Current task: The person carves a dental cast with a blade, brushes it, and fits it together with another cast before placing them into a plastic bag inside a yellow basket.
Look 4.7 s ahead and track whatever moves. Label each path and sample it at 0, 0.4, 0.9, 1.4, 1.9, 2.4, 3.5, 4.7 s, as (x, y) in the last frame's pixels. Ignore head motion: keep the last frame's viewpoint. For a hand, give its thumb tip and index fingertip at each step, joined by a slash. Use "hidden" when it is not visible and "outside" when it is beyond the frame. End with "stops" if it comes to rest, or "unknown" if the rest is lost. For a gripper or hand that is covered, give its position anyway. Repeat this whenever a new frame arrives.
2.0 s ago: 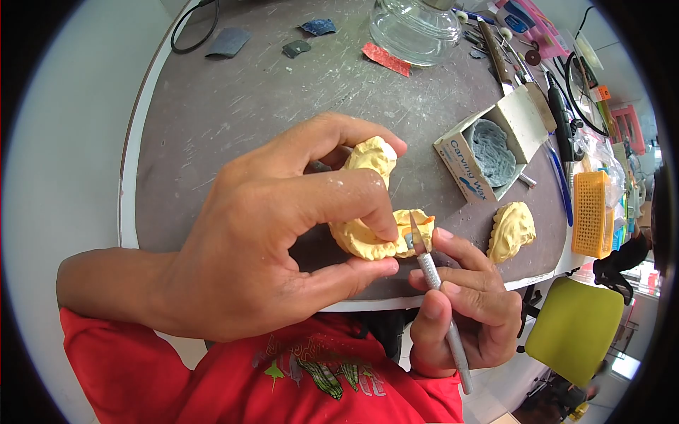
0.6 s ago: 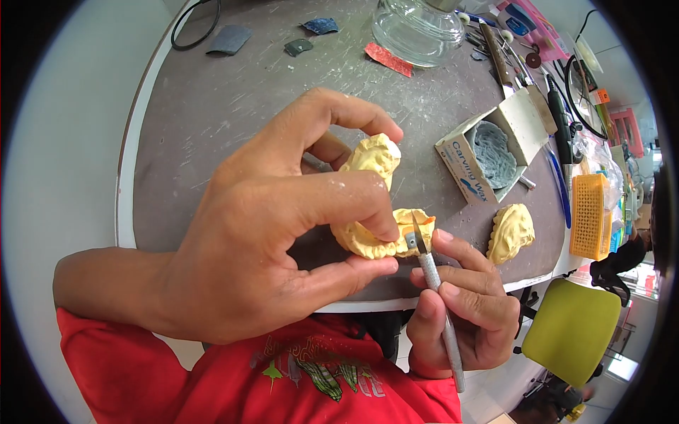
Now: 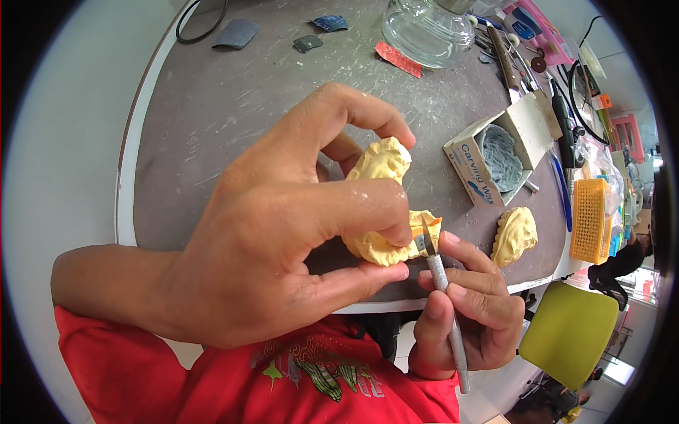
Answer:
yellow dental cast with grey wax tooth: (384, 238) (413, 221) (434, 235) (424, 247) (422, 248) (421, 248) (419, 248) hidden
metal craft knife: (446, 302) (497, 309) (473, 336) (448, 327) (441, 328) stops
left hand: (377, 261)/(391, 239) (395, 278)/(435, 136) (423, 221)/(452, 168) (412, 203)/(452, 198) (412, 201)/(451, 206) stops
right hand: (420, 285)/(454, 290) (456, 310)/(507, 278) (429, 334)/(479, 315) (412, 344)/(463, 337) (396, 354)/(456, 340) (396, 345)/(455, 337) (394, 337)/(452, 337) (397, 336)/(453, 337)

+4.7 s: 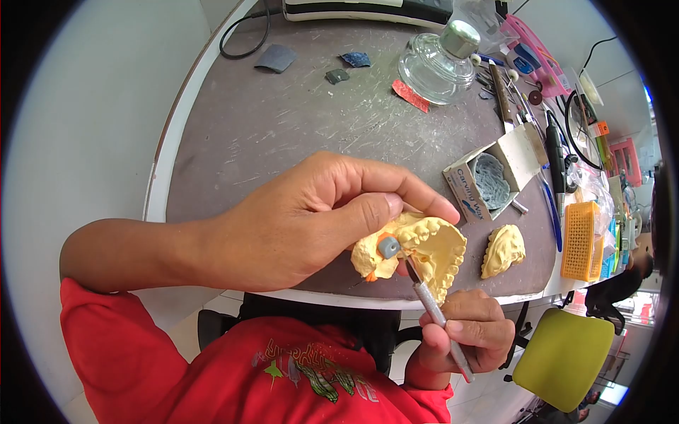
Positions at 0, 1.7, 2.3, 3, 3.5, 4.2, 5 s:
yellow dental cast with grey wax tooth: hidden (418, 244) (418, 244) (418, 244) (418, 244) (408, 214) (369, 238)
metal craft knife: (436, 316) (432, 315) (431, 316) (429, 318) (427, 318) (493, 278) (537, 216)
blue toothbrush: (553, 211) (553, 211) (553, 211) (553, 211) (553, 211) (553, 211) (551, 182)
right hand: (398, 327)/(447, 326) (397, 328)/(447, 326) (396, 332)/(445, 328) (393, 336)/(444, 331) (391, 333)/(439, 330) (480, 282)/(500, 288) (556, 202)/(560, 176)

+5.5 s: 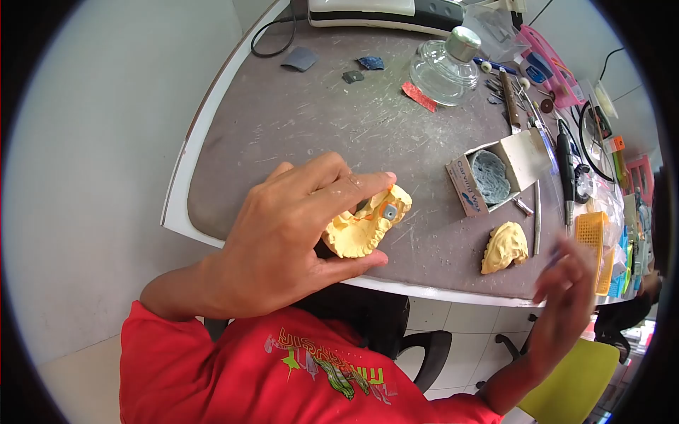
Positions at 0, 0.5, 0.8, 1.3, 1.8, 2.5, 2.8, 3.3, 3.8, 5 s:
yellow dental cast with grey wax tooth: (363, 226) (357, 228) (361, 228) (359, 225) (352, 212) (382, 170) (420, 204) (425, 233) (411, 236) (430, 233)
smaller yellow dental cast: (505, 246) (505, 246) (505, 246) (505, 246) (505, 246) (508, 262) (548, 270) (480, 236) (470, 238) (478, 229)
blue toothbrush: (556, 254) (425, 233) (473, 264) (446, 247) (563, 185) (560, 199) stops
left hand: (369, 258)/(393, 181) (363, 256)/(387, 186) (364, 257)/(387, 190) (365, 256)/(384, 189) (355, 245)/(370, 138) (387, 201)/(368, 93) (414, 237)/(414, 122) (410, 267)/(422, 157) (393, 272)/(418, 156) (416, 298)/(432, 184)
right hand: (554, 270)/(556, 243) (453, 282)/(430, 239) (494, 300)/(482, 267) (471, 296)/(441, 269) (577, 207)/(578, 184) (508, 282)/(551, 245) (514, 303)/(582, 230) (434, 296)/(513, 174) (420, 299)/(503, 176) (460, 273)/(503, 218)

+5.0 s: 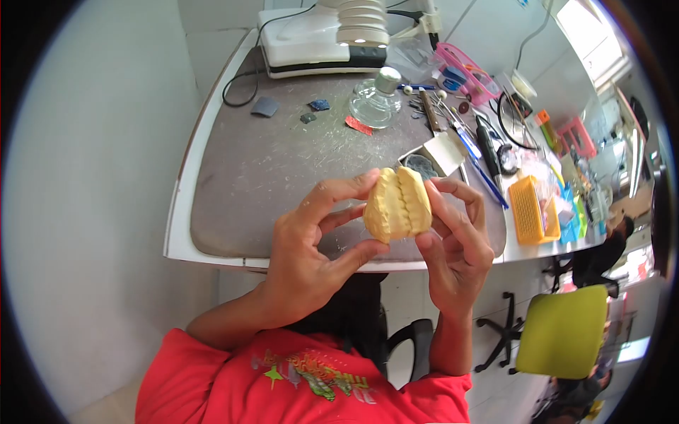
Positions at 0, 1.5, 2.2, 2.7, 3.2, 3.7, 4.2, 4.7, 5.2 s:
yellow dental cast with grey wax tooth: (384, 207) (398, 220) (385, 218) (397, 230) (400, 233) (406, 226) (405, 229) stops
smaller yellow dental cast: (415, 200) (389, 190) (408, 191) (423, 206) (428, 209) (431, 205) (435, 217) (439, 218) (490, 212)
left hand: (388, 255)/(379, 176) (382, 242)/(385, 156) (406, 245)/(390, 148) (412, 250)/(415, 169) (415, 257)/(418, 173) (411, 254)/(418, 169) (395, 220)/(388, 182) (395, 224)/(391, 186) (397, 220)/(390, 179)
right hand: (412, 231)/(428, 187) (393, 249)/(446, 195) (390, 234)/(442, 171) (395, 271)/(456, 195) (394, 275)/(459, 194) (397, 260)/(464, 189) (407, 273)/(464, 218) (421, 268)/(465, 218) (487, 225)/(504, 210)

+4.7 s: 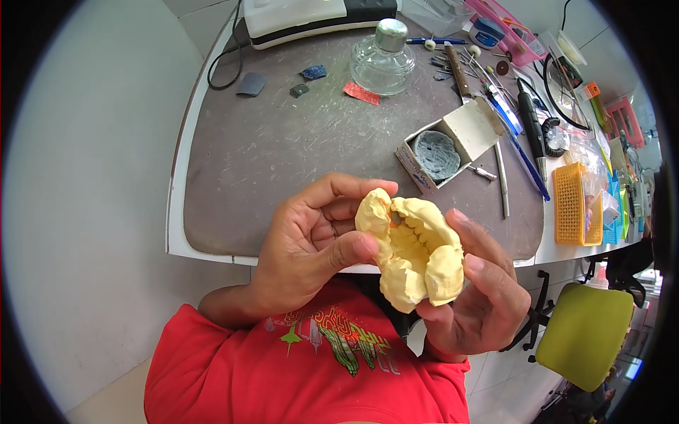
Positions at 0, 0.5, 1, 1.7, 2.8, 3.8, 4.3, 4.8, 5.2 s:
yellow dental cast with grey wax tooth: (390, 252) (395, 251) (391, 247) (344, 213) (302, 232) (302, 236) (302, 238) (300, 235) (297, 231)
smaller yellow dental cast: (438, 242) (523, 219) (481, 213) stops
metal craft knife: (502, 179) (502, 179) (502, 179) (512, 168) (365, 260) (352, 266) (351, 264) (369, 256) (392, 275)
left hand: (374, 248)/(384, 185) (380, 240)/(386, 172) (379, 235)/(385, 171) (342, 178)/(375, 152) (318, 245)/(337, 215) unknown
right hand: (397, 310)/(471, 255) (514, 240)/(541, 221) (474, 240)/(489, 210) (519, 194)/(525, 159) (356, 281)/(381, 255) (348, 287)/(361, 267) (347, 287)/(360, 267) (365, 286)/(391, 265) (379, 273)/(405, 276)

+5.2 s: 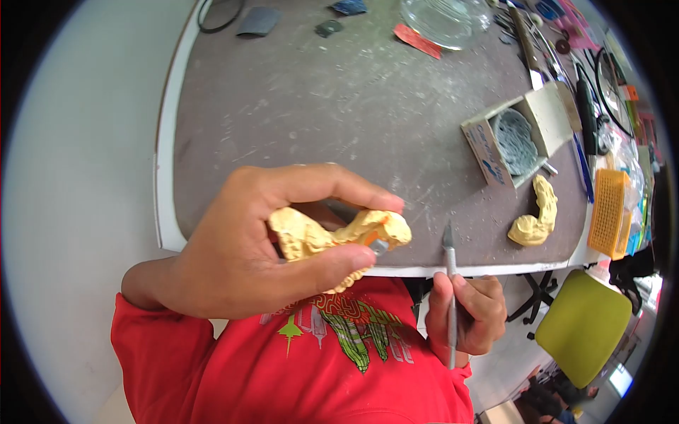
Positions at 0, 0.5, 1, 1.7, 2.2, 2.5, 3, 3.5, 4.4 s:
yellow dental cast with grey wax tooth: (334, 236) (337, 249) (338, 247) (337, 247) (337, 247) (337, 247) (341, 246) (353, 254) (347, 255)
metal craft knife: (452, 295) (470, 348) (429, 316) (425, 315) (425, 315) (441, 321) (460, 324) (460, 324) (434, 317)
left hand: (365, 263)/(382, 213) (373, 262)/(383, 216) (375, 267)/(389, 227) (373, 267)/(387, 229) unknown
right hand: (424, 275)/(458, 285) (443, 335)/(482, 332) (395, 307)/(427, 302) (393, 309)/(429, 300) (392, 313)/(425, 300) (399, 310)/(434, 301) (449, 299)/(468, 310) (407, 322)/(440, 307) (419, 312)/(442, 295)

